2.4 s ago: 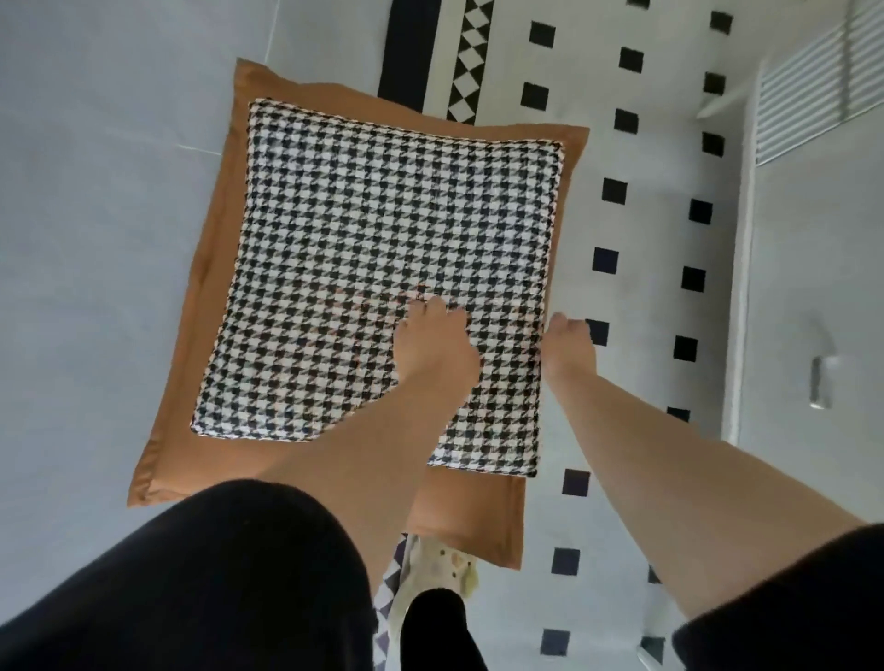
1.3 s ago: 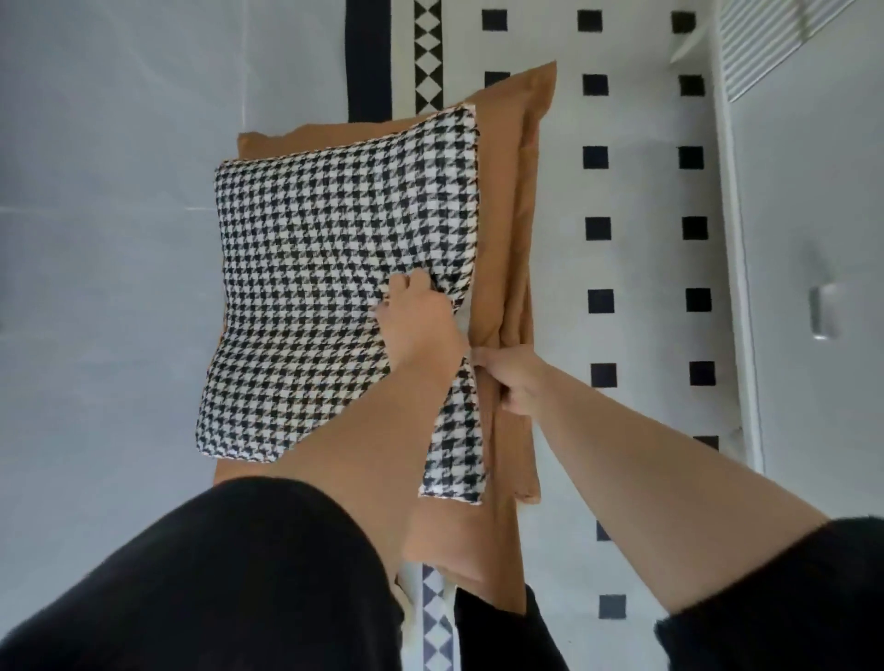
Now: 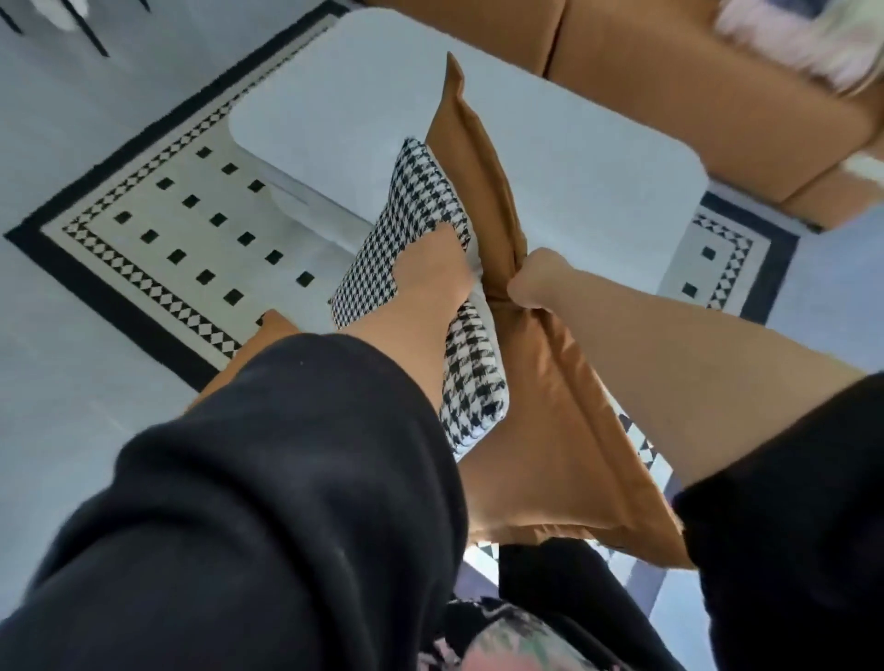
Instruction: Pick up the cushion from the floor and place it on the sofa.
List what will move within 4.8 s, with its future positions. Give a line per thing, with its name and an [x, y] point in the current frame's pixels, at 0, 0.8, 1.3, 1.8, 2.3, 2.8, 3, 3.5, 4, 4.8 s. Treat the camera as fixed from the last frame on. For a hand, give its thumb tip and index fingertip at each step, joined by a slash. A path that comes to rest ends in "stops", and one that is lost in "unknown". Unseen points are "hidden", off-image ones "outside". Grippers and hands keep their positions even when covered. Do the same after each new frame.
black-and-white houndstooth cushion: [421, 297] outside outside outside outside outside outside outside outside outside
large brown flanged cushion: [518, 374] outside outside outside outside outside outside outside outside outside
left hand: [453, 253]/[450, 247] outside outside outside outside outside outside outside outside outside
right hand: [527, 287]/[529, 289] outside outside outside outside outside outside outside outside outside

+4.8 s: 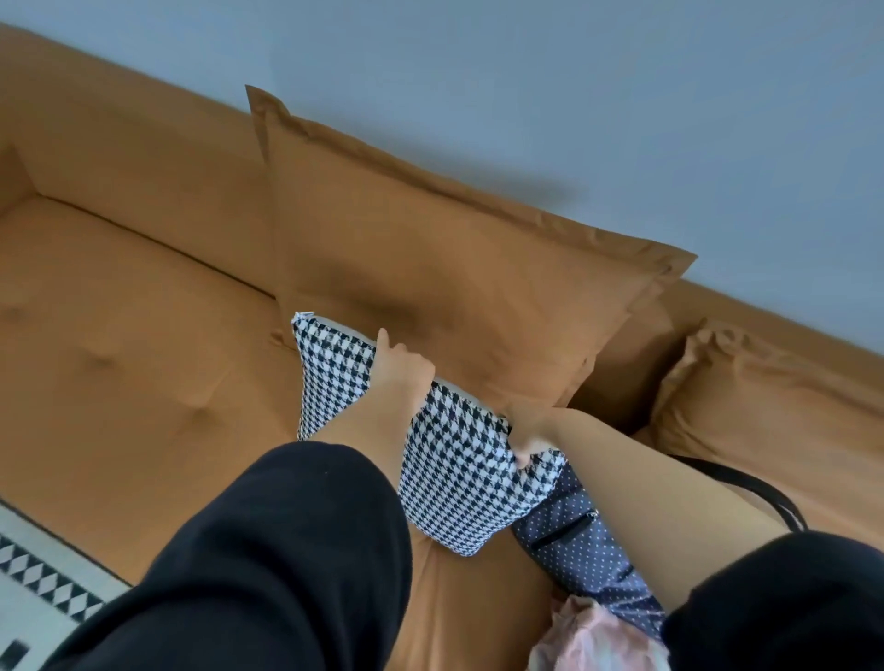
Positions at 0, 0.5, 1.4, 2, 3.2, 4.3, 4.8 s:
black-and-white houndstooth cushion: [428, 436] [431, 394] [441, 397] [456, 394] [452, 371] [452, 371] hidden
large brown flanged cushion: [442, 270] [442, 270] [470, 263] [496, 275] [398, 381] hidden hidden
left hand: [403, 385]/[413, 382] [412, 339]/[425, 332] [431, 341]/[448, 321] [465, 356]/[492, 302] [456, 660]/[507, 584] unknown
right hand: [514, 467]/[493, 412] [517, 397]/[524, 386] [618, 303]/[621, 275] [619, 339]/[622, 275] outside unknown

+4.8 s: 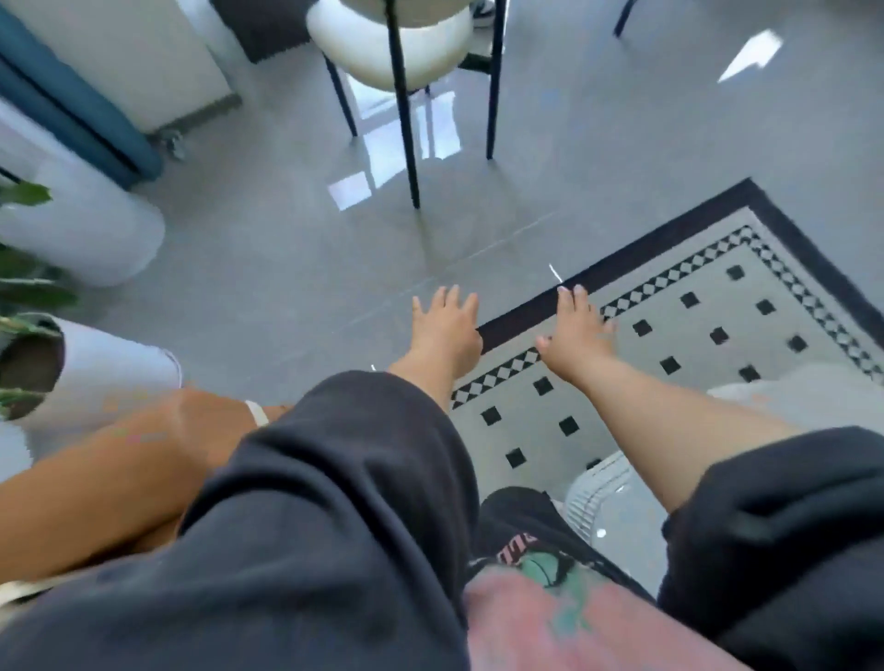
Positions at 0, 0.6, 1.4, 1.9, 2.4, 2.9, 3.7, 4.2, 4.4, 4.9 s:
left hand: [470, 328]/[470, 288] [801, 216]/[832, 197] outside outside outside outside outside outside outside outside
right hand: [545, 335]/[566, 285] [853, 278]/outside outside outside outside outside outside outside outside outside

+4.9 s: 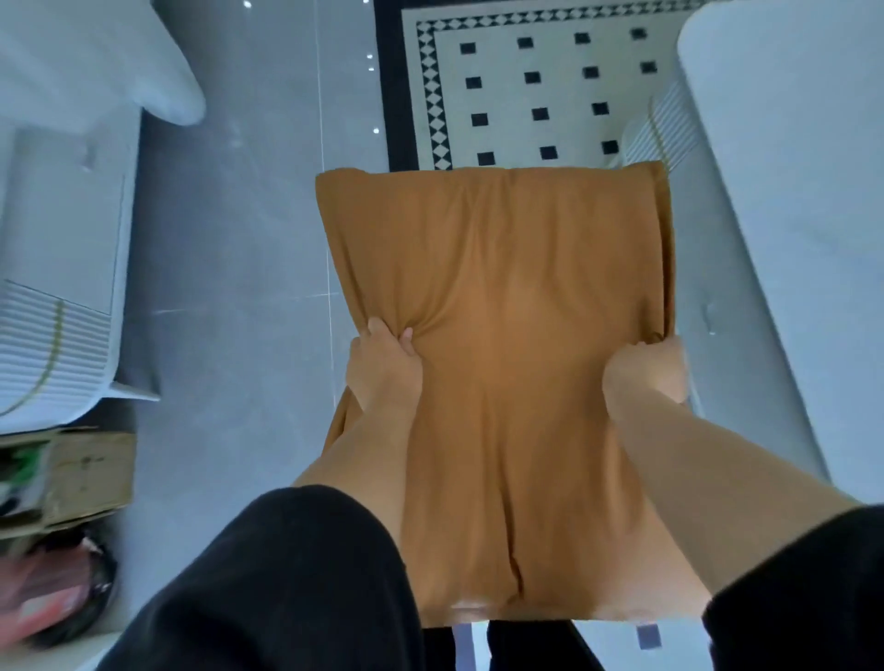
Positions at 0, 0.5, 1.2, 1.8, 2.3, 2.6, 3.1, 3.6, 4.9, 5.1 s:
large brown flanged cushion: [508, 387] [719, 408] outside hidden hidden hidden hidden outside outside outside
left hand: [401, 324]/[382, 333] [578, 261]/[525, 274] outside unknown
right hand: [650, 353]/[660, 346] outside unknown

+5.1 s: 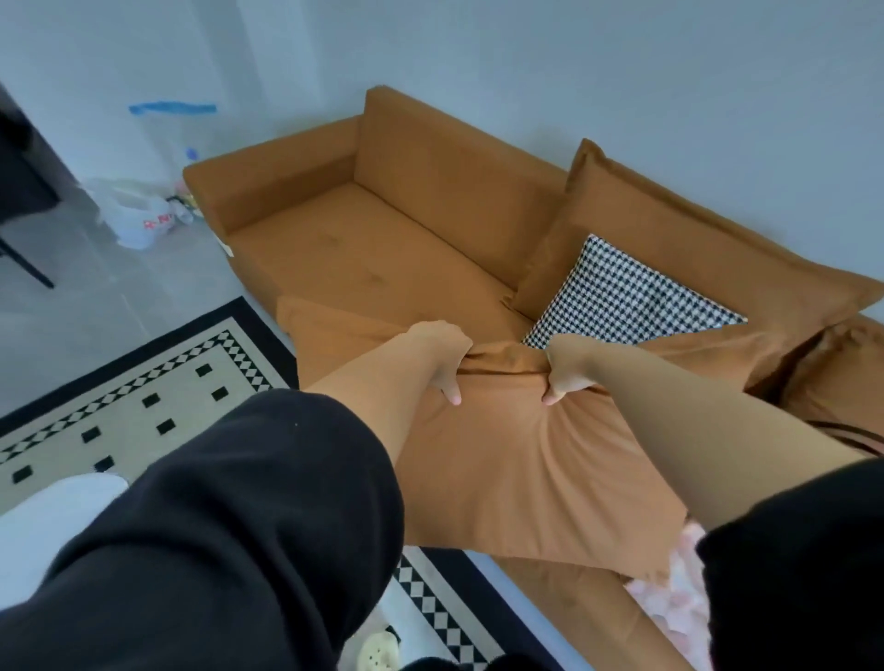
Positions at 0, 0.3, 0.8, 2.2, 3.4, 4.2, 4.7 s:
large brown flanged cushion: [677, 263] [677, 263] [677, 263] [677, 263] [677, 263] [657, 273] [657, 271]
large brown flanged cushion: [511, 443] [484, 392] [490, 321] [455, 202] [475, 206] [473, 194] [471, 191]
left hand: [465, 398]/[456, 362] [442, 336]/[452, 289] [447, 214]/[457, 213] [449, 161]/[476, 131] [490, 152]/[512, 128] [543, 165]/[559, 148] [543, 196]/[569, 177]
right hand: [539, 402]/[554, 383] [485, 338]/[507, 328] [483, 256]/[501, 246] [477, 180]/[506, 152] [518, 178]/[539, 155] [584, 203]/[601, 190] [595, 215]/[601, 209]

